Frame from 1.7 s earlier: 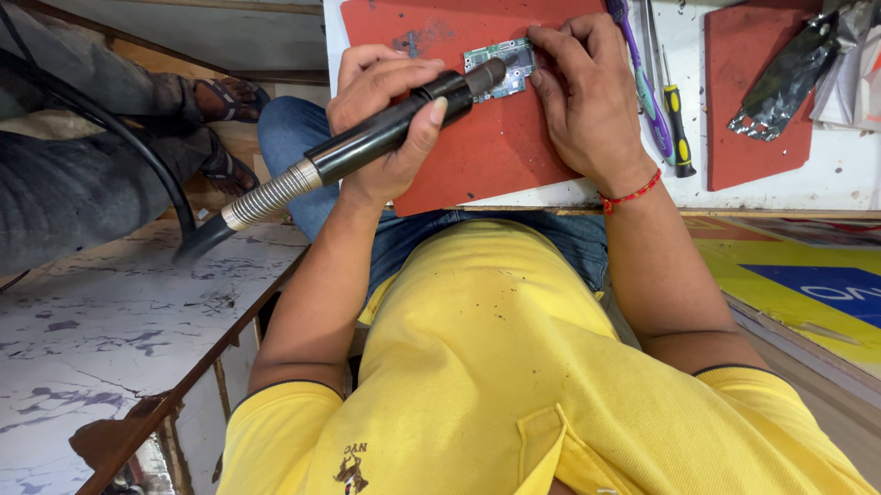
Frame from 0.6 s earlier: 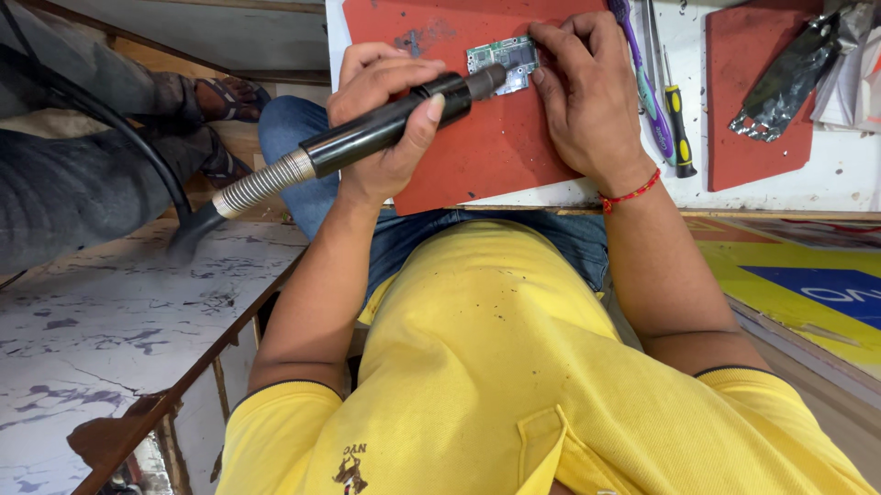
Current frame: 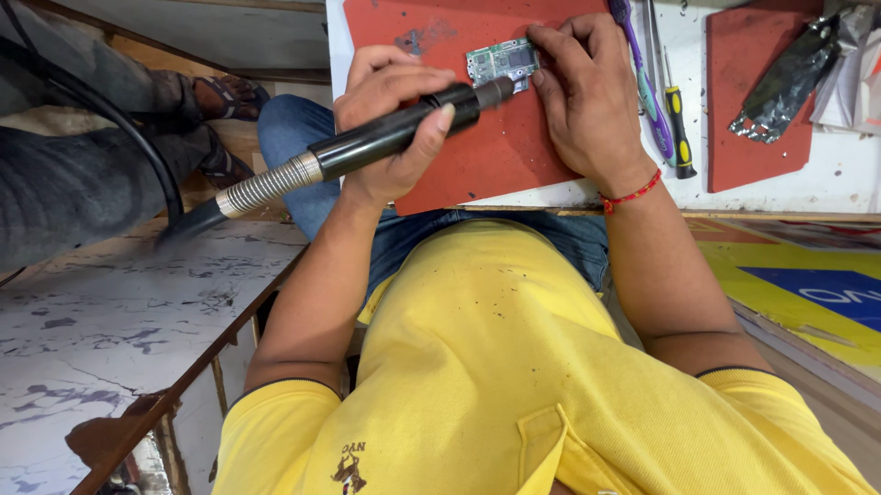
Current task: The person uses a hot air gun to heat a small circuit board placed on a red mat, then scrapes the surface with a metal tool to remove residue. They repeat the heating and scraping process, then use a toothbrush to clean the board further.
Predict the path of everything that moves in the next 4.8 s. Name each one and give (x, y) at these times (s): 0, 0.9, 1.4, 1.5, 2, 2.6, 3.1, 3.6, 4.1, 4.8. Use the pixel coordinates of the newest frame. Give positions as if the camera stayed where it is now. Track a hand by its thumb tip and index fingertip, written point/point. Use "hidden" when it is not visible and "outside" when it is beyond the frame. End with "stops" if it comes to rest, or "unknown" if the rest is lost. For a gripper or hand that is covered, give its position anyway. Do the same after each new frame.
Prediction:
black hot air gun: (377, 139) (374, 137) (372, 135) (367, 127) (367, 127) (374, 137) (368, 132) (369, 126) (366, 124) (360, 123)
left hand: (450, 113)/(443, 84) (453, 116)/(445, 85) (446, 104)/(434, 73) (439, 96)/(427, 64) (440, 95)/(427, 65) (449, 105)/(438, 72) (437, 97)/(428, 66) (440, 97)/(431, 65) (441, 98)/(429, 64) (434, 91)/(424, 62)

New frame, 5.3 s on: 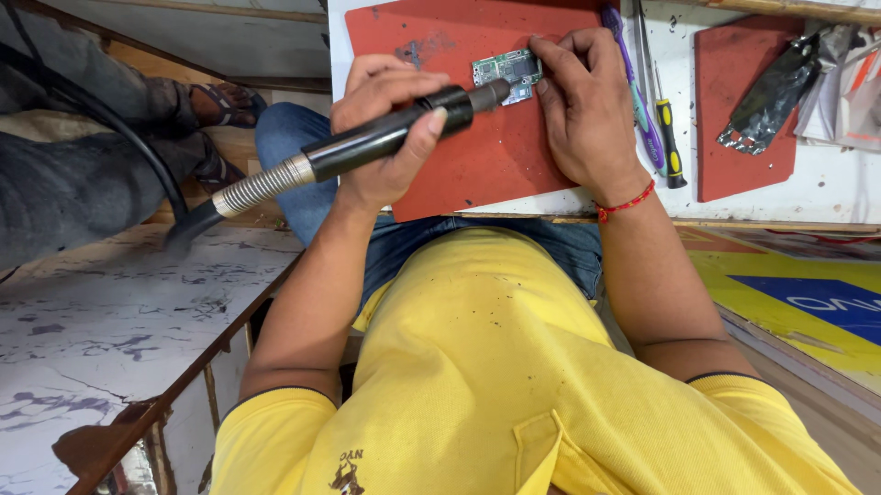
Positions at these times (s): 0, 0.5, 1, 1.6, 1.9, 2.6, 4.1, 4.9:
black hot air gun: (372, 140) (380, 142) (380, 140) (364, 132) (366, 131) (406, 159) outside hidden
small green circuit board: (507, 77) (503, 80) (505, 84) (505, 67) (505, 68) (501, 63) (501, 63) (506, 99)
purple toothbrush: (635, 94) (635, 94) (635, 94) (635, 94) (635, 94) (635, 94) (635, 94) (550, 128)
left hand: (443, 110)/(434, 80) (450, 116)/(441, 82) (450, 117)/(440, 86) (428, 100)/(422, 75) (429, 102)/(419, 73) (472, 160)/(455, 101) unknown
right hand: (544, 83)/(539, 47) (539, 86)/(533, 48) (539, 89)/(533, 52) (518, 103)/(529, 44) (531, 99)/(534, 44) (474, 147)/(479, 82) (617, 74)/(640, 53) (567, 130)/(557, 117)

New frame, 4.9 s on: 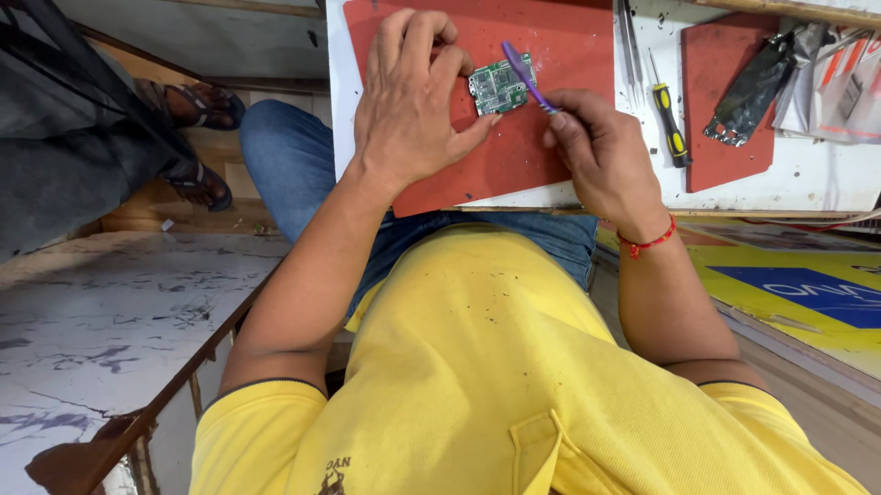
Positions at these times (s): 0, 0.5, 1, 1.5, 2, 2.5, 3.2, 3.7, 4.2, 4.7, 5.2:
small green circuit board: (501, 84) (500, 83) (505, 79) (505, 76) (506, 71) (515, 68) (520, 65) (519, 62) (516, 66) (507, 75) (509, 70)
purple toothbrush: (548, 109) (548, 108) (530, 105) (557, 82) (551, 86) (536, 113) (550, 110) (556, 96) (565, 99) (572, 79) (594, 82)
left hand: (492, 117)/(462, 79) (494, 116)/(461, 81) (488, 115)/(465, 83) (494, 109)/(464, 72) (490, 109)/(467, 67) (493, 106)/(470, 66) (492, 107)/(471, 64) (493, 104)/(475, 62) (490, 105)/(470, 64) stops
right hand: (562, 116)/(551, 103) (549, 134)/(553, 101) (564, 145)/(531, 88) (565, 129)/(541, 77) (577, 140)/(540, 78) (559, 124)/(533, 73) (561, 126)/(533, 76) (567, 126)/(539, 79) (569, 128)/(542, 80) (561, 127)/(535, 78) (584, 129)/(561, 75)

